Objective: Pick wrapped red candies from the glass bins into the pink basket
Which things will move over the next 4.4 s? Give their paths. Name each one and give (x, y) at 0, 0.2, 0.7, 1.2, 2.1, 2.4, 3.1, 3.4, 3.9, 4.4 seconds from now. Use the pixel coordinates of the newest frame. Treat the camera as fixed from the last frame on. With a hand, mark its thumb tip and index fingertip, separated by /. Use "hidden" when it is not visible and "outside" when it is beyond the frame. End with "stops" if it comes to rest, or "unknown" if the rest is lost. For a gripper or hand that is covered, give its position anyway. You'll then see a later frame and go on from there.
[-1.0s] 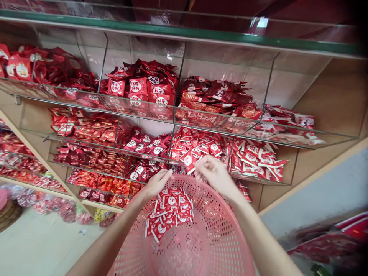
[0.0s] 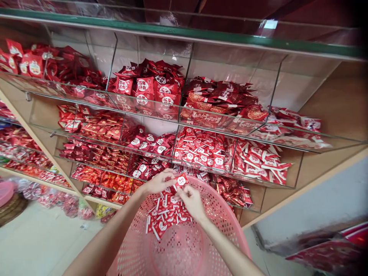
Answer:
red and white wrapped candy: (182, 181) (181, 183) (189, 186) (193, 187) (192, 189) (189, 189) (182, 188) (181, 189) (181, 189) hidden
red and white wrapped candy: (220, 162) (220, 162) (220, 162) (220, 162) (220, 162) (220, 162) (220, 162) (216, 162) (212, 161) (179, 185)
left hand: (177, 181)/(175, 185) (177, 182)/(175, 186) (177, 181)/(175, 183) (172, 192)/(169, 192) (169, 187)/(169, 191) (168, 188)/(169, 191) (167, 192)/(168, 192) (170, 191)/(168, 191) (170, 190)/(169, 191) (172, 182)/(173, 187)
right hand: (180, 187)/(185, 195) (186, 179)/(188, 184) (193, 185)/(196, 190) (198, 188)/(200, 191) (198, 190)/(199, 194) unknown

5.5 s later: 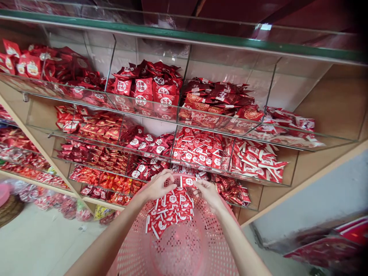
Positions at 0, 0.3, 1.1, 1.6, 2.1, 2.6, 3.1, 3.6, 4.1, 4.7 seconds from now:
red and white wrapped candy: (189, 182) (186, 198) (182, 196) (182, 196) (182, 196) (181, 196) hidden hidden hidden hidden
red and white wrapped candy: hidden hidden hidden hidden hidden (197, 156) (178, 183) (178, 179) (179, 180) (182, 183)
left hand: (176, 185)/(173, 185) (175, 197)/(172, 187) (171, 191)/(172, 187) (172, 191)/(172, 186) (172, 190)/(172, 186) (173, 188)/(172, 186) (172, 180)/(174, 183) (171, 176)/(170, 183) (173, 177)/(171, 184) (171, 171)/(170, 176)
right hand: (192, 182)/(193, 186) (189, 195)/(193, 198) (186, 193)/(191, 198) (203, 157)/(208, 166) (195, 158)/(204, 154) (194, 156)/(199, 153) (180, 191)/(179, 187) (183, 183)/(185, 189) (182, 187)/(186, 194) (187, 186)/(189, 192)

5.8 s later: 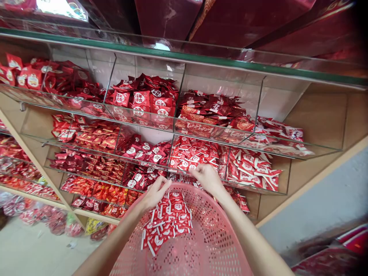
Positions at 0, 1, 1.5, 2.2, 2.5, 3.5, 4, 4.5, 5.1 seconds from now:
pink perforated plastic basket: (177, 247) (177, 254) (176, 255) (174, 254) (174, 253) (174, 254) (174, 255) (177, 249) (178, 253)
red and white wrapped candy: hidden (192, 167) (177, 198) hidden hidden hidden hidden hidden hidden
right hand: (189, 170)/(195, 179) (189, 165)/(194, 168) (181, 205)/(180, 200) (171, 215)/(169, 215) (170, 213)/(168, 211) (167, 214)/(169, 212) (167, 216)/(169, 211) (195, 169)/(193, 168) (181, 165)/(189, 159)

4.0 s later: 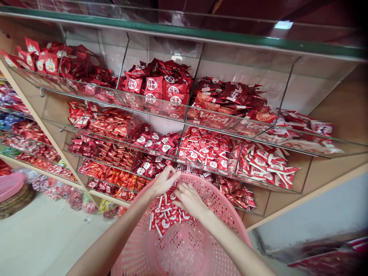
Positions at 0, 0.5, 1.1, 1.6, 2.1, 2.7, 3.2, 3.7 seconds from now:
red and white wrapped candy: hidden hidden hidden hidden hidden (208, 153) (195, 194) (190, 194)
right hand: (174, 202)/(176, 197) (204, 160)/(202, 158) (189, 156)/(197, 150) unknown

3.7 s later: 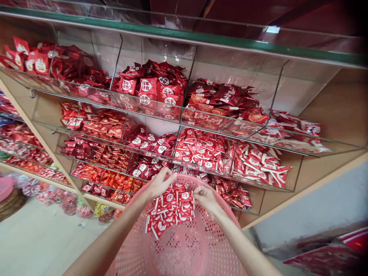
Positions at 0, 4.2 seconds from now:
pink perforated plastic basket: (179, 238) (13, 266)
left hand: (176, 174)/(172, 178) outside/(0, 211)
right hand: (190, 194)/(195, 194) (87, 251)/(88, 247)

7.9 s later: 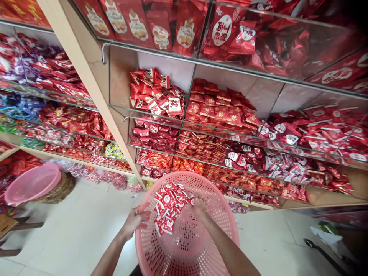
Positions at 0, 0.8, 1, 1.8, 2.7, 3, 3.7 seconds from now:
pink perforated plastic basket: (185, 230) (183, 222) (175, 218) (171, 217) (170, 220) (169, 220) (172, 221)
left hand: (148, 217)/(151, 209) (147, 217)/(149, 210) (142, 216)/(141, 207) (136, 217)/(135, 212) (137, 217)/(137, 209) stops
right hand: (194, 208)/(192, 198) (177, 184)/(173, 177) (190, 169)/(187, 167) unknown

